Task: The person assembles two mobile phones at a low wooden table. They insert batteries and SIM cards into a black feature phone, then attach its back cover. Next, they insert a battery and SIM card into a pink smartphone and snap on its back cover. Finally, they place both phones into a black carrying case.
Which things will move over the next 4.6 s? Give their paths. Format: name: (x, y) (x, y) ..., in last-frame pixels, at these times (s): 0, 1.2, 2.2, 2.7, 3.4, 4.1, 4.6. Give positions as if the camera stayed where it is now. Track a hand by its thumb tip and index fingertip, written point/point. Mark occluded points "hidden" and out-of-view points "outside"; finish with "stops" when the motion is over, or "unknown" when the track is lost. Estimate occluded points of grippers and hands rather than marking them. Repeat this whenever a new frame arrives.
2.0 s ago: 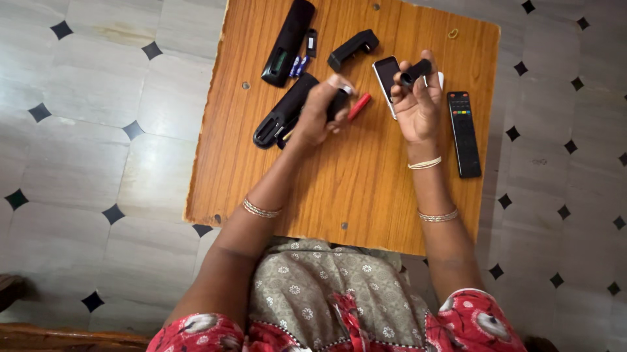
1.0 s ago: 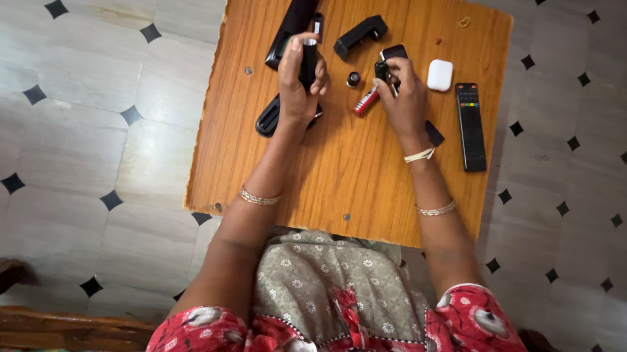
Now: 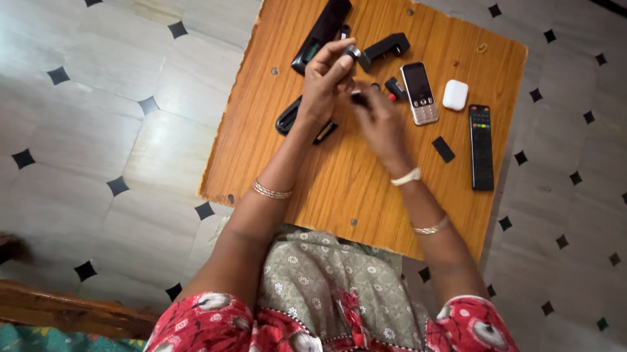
black flashlight body: (344, 61) (384, 106) (385, 100) (384, 105) (385, 108) stops
black flashlight tube section: (360, 98) (413, 108) (411, 99) (411, 103) (412, 107) stops
left hand: (348, 58)/(352, 42) (395, 118)/(398, 98) (396, 109)/(397, 101) (397, 114)/(398, 105) (399, 116)/(399, 105) stops
right hand: (358, 106)/(358, 80) (407, 111)/(411, 101) (420, 107)/(422, 90) (420, 107)/(420, 96) (424, 102)/(420, 93) (422, 100)/(420, 92) (433, 99)/(424, 93)

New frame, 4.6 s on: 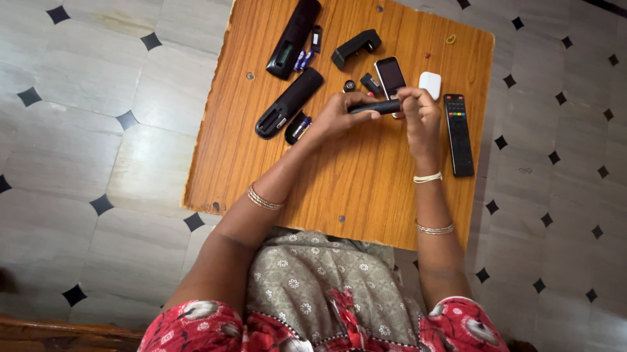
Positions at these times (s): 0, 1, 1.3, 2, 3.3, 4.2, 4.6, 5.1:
black flashlight body: (364, 109) (371, 112) (391, 124) (396, 149) (378, 110) (382, 117) (376, 115) (366, 114)
black flashlight tube section: (390, 107) (390, 107) (406, 118) (414, 148) (393, 105) (394, 113) (388, 110) (375, 108)
red cylindrical battery: hidden hidden (357, 105) (354, 102) (434, 104) (402, 107) hidden hidden
black flashlight end cap: (350, 86) (350, 86) (350, 86) (350, 86) (350, 86) (350, 86) (350, 86) (363, 85)
left hand: (378, 116)/(378, 105) (381, 121)/(380, 102) (398, 134)/(397, 117) (405, 158)/(398, 142) (386, 121)/(378, 100) (388, 127)/(385, 107) (387, 123)/(379, 102) (382, 120)/(372, 99)
right hand: (406, 96)/(397, 91) (393, 105)/(390, 100) (444, 92)/(412, 92) (359, 82)/(354, 75) (449, 98)/(438, 87) (396, 108)/(412, 95) (372, 97)/(373, 89) (367, 92)/(364, 79)

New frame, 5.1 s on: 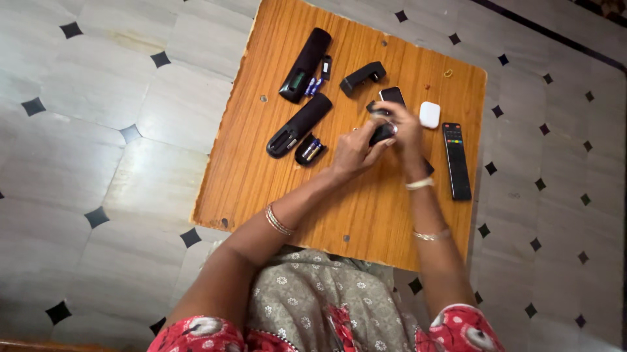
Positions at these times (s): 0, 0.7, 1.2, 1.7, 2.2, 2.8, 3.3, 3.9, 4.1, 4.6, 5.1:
black flashlight body: (377, 135) (384, 143) (385, 151) (387, 150) (386, 151) (386, 147) (385, 148) (385, 151) (385, 148) (384, 149) (386, 154)
black flashlight tube section: (387, 130) (394, 141) (397, 151) (398, 149) (397, 151) (396, 146) (396, 147) (396, 149) (395, 146) (395, 147) (397, 153)
black flashlight end cap: (372, 108) (407, 139) (411, 150) (411, 146) (411, 149) (409, 144) (407, 144) (406, 149) (407, 143) (406, 146) (407, 153)
left hand: (393, 142)/(384, 122) (391, 152)/(392, 132) (393, 161)/(395, 144) (396, 159)/(393, 142) (393, 161)/(390, 145) (395, 155)/(393, 140) (393, 157)/(392, 141) (392, 159)/(390, 142) (392, 156)/(391, 141) (394, 156)/(391, 141) (395, 163)/(394, 146)
right hand: (378, 115)/(376, 103) (405, 146)/(407, 130) (408, 156)/(412, 141) (412, 149)/(412, 132) (413, 141)/(407, 138) (414, 151)/(413, 136) (411, 147)/(409, 140) (406, 143)/(405, 142) (408, 149)/(407, 139) (404, 144)/(404, 140) (406, 142)/(406, 143)

